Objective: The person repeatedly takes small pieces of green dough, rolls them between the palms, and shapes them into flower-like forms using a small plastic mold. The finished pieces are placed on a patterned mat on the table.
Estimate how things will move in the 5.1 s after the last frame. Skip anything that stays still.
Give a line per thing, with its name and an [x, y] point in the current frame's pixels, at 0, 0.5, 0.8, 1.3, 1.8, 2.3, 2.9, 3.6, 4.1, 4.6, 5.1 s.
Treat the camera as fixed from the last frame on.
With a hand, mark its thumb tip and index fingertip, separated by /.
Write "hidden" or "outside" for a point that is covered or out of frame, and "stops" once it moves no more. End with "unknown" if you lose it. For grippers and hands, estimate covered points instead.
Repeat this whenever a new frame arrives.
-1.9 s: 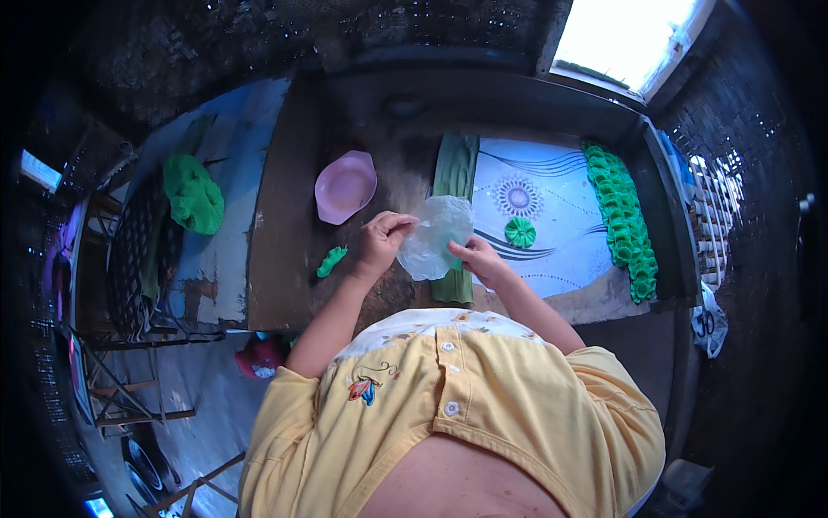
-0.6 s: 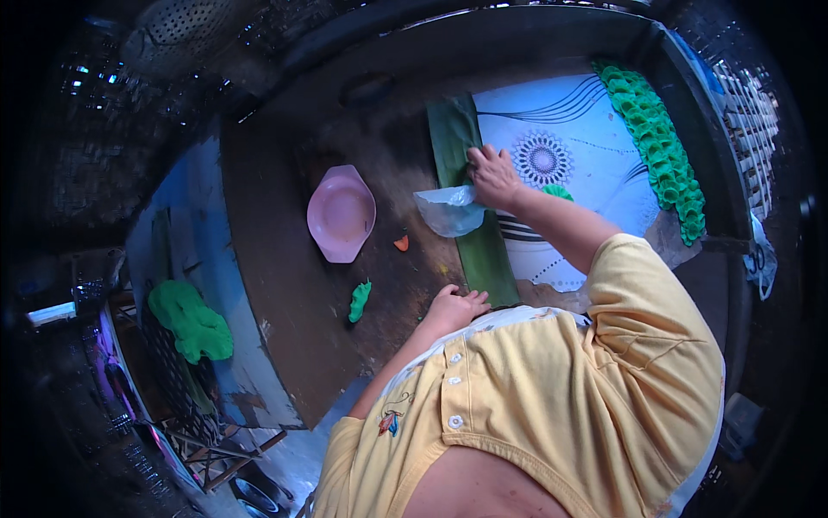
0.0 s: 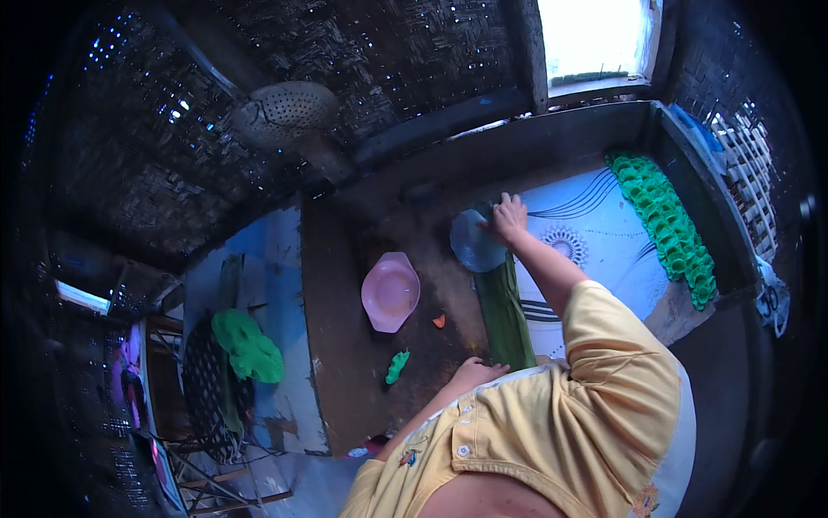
clear round plastic sheet: [476, 241] [476, 338] [447, 376] stops
green dough piece: hidden [533, 307] [492, 338] [487, 336] [490, 334] [511, 323] [493, 319] [487, 314] [487, 321] [484, 316] [489, 329]
left hand: [495, 378]/[508, 364] [461, 334]/[434, 303] [498, 336]/[472, 297] [478, 333]/[472, 320] [487, 336]/[470, 322] [458, 331]/[443, 312] [472, 322]/[477, 318] [471, 308]/[478, 302] [478, 316]/[482, 306] [490, 321]/[486, 306] [496, 328]/[488, 311]
right hand: [478, 228]/[496, 213] [526, 283]/[528, 291] [489, 322]/[488, 311] [511, 302]/[491, 325] [494, 333]/[493, 329] [516, 309]/[512, 313] [507, 321]/[503, 315] [502, 318]/[496, 309] [506, 319]/[507, 314] [509, 320]/[506, 311] [505, 330]/[485, 310]

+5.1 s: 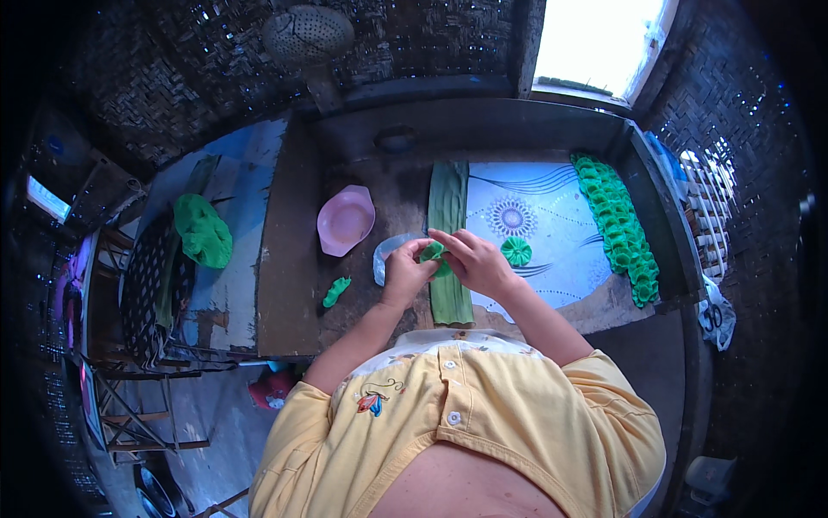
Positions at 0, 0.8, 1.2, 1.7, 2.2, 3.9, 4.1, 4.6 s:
green dough piece: [435, 256] [437, 263] [433, 259] [422, 249] [430, 250] [403, 278] stops
green dough flower: [515, 251] [515, 251] [515, 251] [515, 251] [515, 251] [414, 238] [395, 256] [400, 264]
left hand: [440, 261]/[436, 246] [437, 261]/[427, 237] [437, 265]/[429, 241] [390, 237]/[420, 238] [392, 237]/[423, 239] [375, 230]/[402, 214] [369, 223]/[396, 204] [370, 224]/[397, 208]
right hand: [450, 258]/[435, 230] [445, 257]/[435, 218] [446, 255]/[438, 219] [432, 272]/[434, 240] [414, 283]/[432, 243] [421, 276]/[414, 249] [432, 279]/[404, 257] [427, 281]/[401, 267]

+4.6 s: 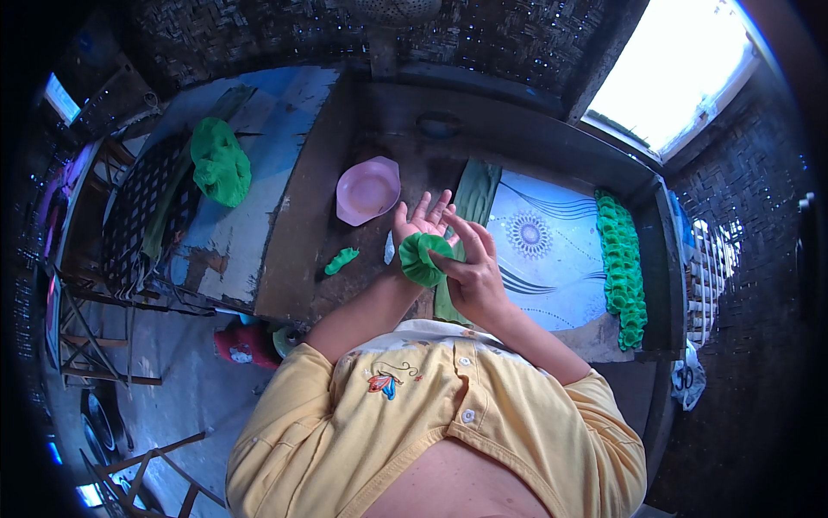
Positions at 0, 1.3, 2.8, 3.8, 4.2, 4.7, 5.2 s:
green dough flower: [435, 253] [423, 250] [615, 282] hidden hidden hidden hidden
left hand: [400, 201]/[429, 193] [392, 197]/[416, 182] [344, 245]/[357, 222] [363, 250]/[372, 234] [373, 281]/[381, 268] [327, 249]/[345, 234] [368, 171]/[395, 152]
right hand: [449, 275]/[430, 255] [458, 283]/[430, 264] [612, 294]/[626, 269] [582, 221]/[588, 227] [391, 227]/[390, 195] [365, 215]/[370, 188] [383, 208]/[384, 155]

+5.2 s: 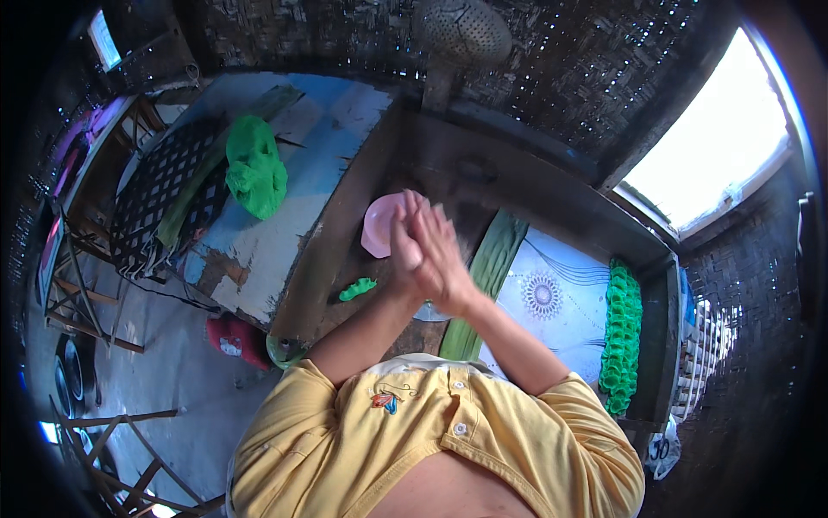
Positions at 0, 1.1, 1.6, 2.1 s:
left hand: [408, 215]/[437, 198] [454, 271]/[460, 222] [403, 237]/[422, 192] [413, 265]/[413, 235]
right hand: [417, 255]/[428, 203] [412, 311]/[435, 202] [444, 271]/[426, 211] [430, 338]/[395, 285]

